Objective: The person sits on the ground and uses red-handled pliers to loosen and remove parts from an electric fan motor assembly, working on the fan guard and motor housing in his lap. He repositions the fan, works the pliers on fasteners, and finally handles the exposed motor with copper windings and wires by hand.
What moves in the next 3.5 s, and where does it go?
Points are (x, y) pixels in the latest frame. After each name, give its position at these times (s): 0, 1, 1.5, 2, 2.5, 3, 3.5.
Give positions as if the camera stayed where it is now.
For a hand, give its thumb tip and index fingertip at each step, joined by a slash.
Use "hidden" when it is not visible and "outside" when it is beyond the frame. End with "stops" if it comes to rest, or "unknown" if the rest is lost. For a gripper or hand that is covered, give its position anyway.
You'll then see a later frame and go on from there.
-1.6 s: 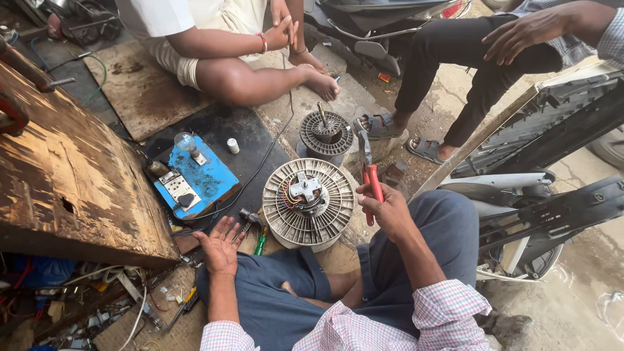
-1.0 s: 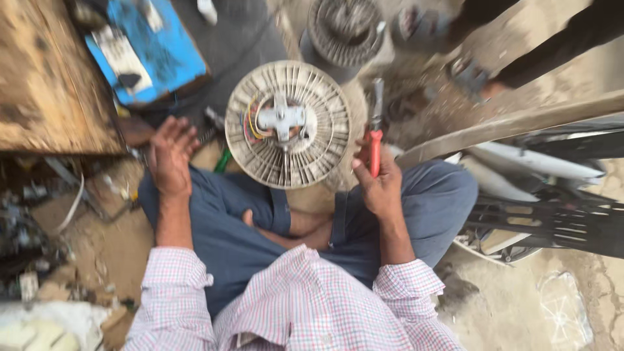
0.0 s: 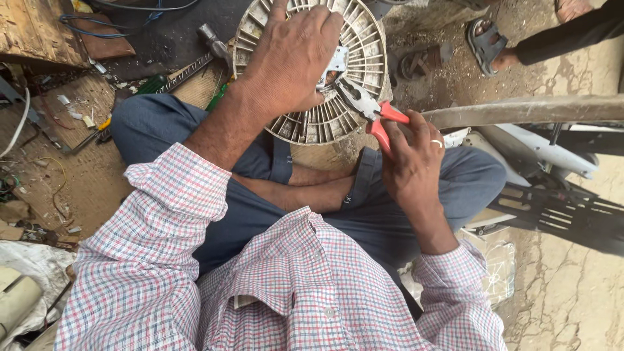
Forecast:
red-handled pliers: (375, 113) (385, 74) (371, 120) (386, 59) (372, 114) (386, 68) (374, 111)
left hand: (322, 87)/(330, 32) (320, 94)/(329, 36) stops
right hand: (387, 145)/(388, 119) (404, 84)/(430, 43) (381, 153)/(406, 124) (408, 59)/(431, 22) (391, 141)/(409, 113) (412, 61)/(430, 33) (378, 131)/(407, 108)

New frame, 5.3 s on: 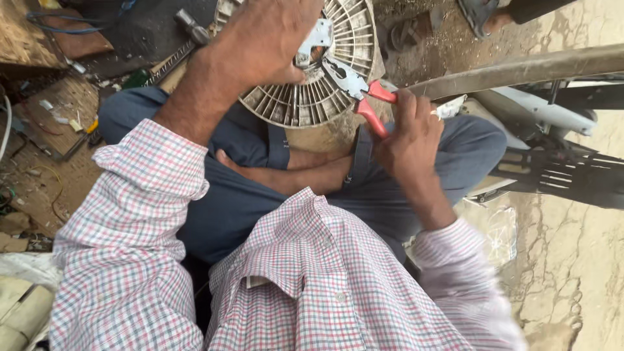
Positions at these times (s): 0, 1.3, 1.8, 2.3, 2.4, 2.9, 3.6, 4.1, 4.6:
red-handled pliers: (363, 95) (377, 38) (359, 99) (375, 42) (378, 47) (362, 95) (378, 55) (359, 94) (410, 40)
right hand: (371, 122)/(397, 92) (409, 46)/(419, 4) (364, 132)/(395, 100) (411, 32)/outside (406, 43)/(415, 3) (367, 124)/(393, 93) (402, 62)/(421, 30) (384, 134)/(373, 100) (388, 85)/(386, 60)

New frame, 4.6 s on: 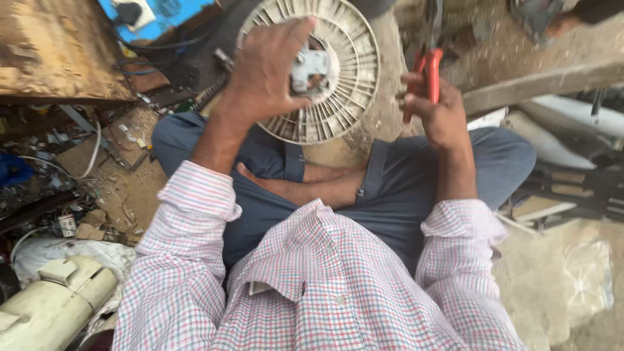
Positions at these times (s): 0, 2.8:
red-handled pliers: (429, 57) (393, 120)
left hand: (312, 105)/(310, 16) (327, 99)/(338, 23)
right hand: (408, 101)/(406, 77) (401, 150)/(401, 121)

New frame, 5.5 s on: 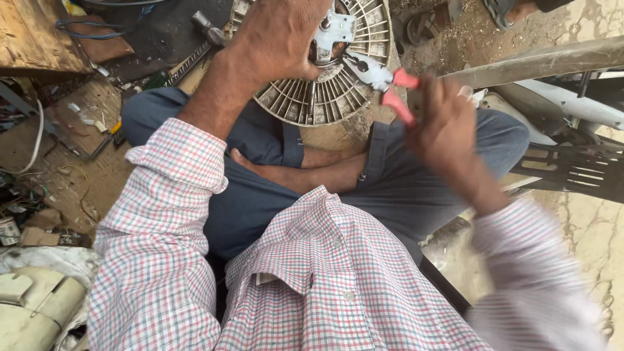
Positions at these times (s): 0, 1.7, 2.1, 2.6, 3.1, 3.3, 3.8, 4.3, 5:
red-handled pliers: (390, 85) (377, 91) (396, 54) (388, 83) (392, 36) (399, 51) (387, 83) (397, 57) (396, 40)
right hand: (410, 110)/(427, 76) (391, 127)/(411, 92) (412, 71)/(434, 20) (404, 115)/(420, 74) (417, 41)/(436, 2) (409, 66)/(431, 15) (402, 109)/(413, 74) (422, 80)/(433, 31) (436, 46)/(433, 11)

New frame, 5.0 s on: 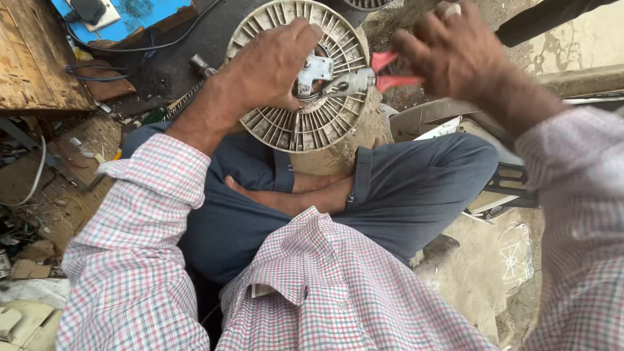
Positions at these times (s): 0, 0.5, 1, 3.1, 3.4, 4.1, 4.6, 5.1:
red-handled pliers: (373, 75) (360, 119) (374, 95) hidden (368, 107) (378, 67) (352, 115) (359, 67)
left hand: (305, 103)/(318, 41) (310, 98)/(321, 36) (302, 104)/(322, 35) (300, 100)/(319, 36) (303, 97)/(315, 37) (310, 103)/(323, 30) (309, 90)/(318, 36) (295, 90)/(308, 28)
right hand: (409, 79)/(403, 50) (369, 149)/(388, 116) (392, 104)/(397, 70) unknown

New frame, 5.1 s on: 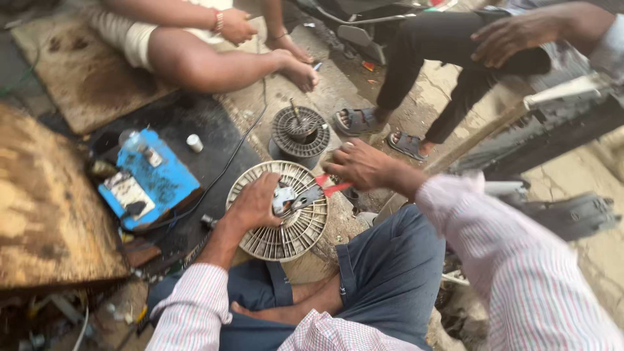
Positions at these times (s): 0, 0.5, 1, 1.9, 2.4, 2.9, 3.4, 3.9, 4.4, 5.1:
red-handled pliers: (320, 190) (326, 216) (325, 196) (322, 195) (333, 216) (342, 214) (342, 206) (344, 210) (344, 214) (340, 197)
left hand: (280, 219)/(278, 178) (282, 219)/(281, 180) (282, 221)/(282, 177) (280, 223)/(279, 179) (287, 222)/(284, 174) (291, 221)/(290, 176) (293, 222)/(290, 175) (293, 219)/(292, 174) (295, 218)/(293, 174) (289, 219)/(287, 177)
right hand: (342, 184)/(325, 165) (345, 232)/(342, 203) (352, 196)/(334, 173) (346, 190)/(327, 167) (350, 235)/(358, 218) (360, 232)/(359, 219) (357, 221)/(350, 207) (357, 225)/(349, 207) (358, 228)/(347, 213) (361, 201)/(348, 196)

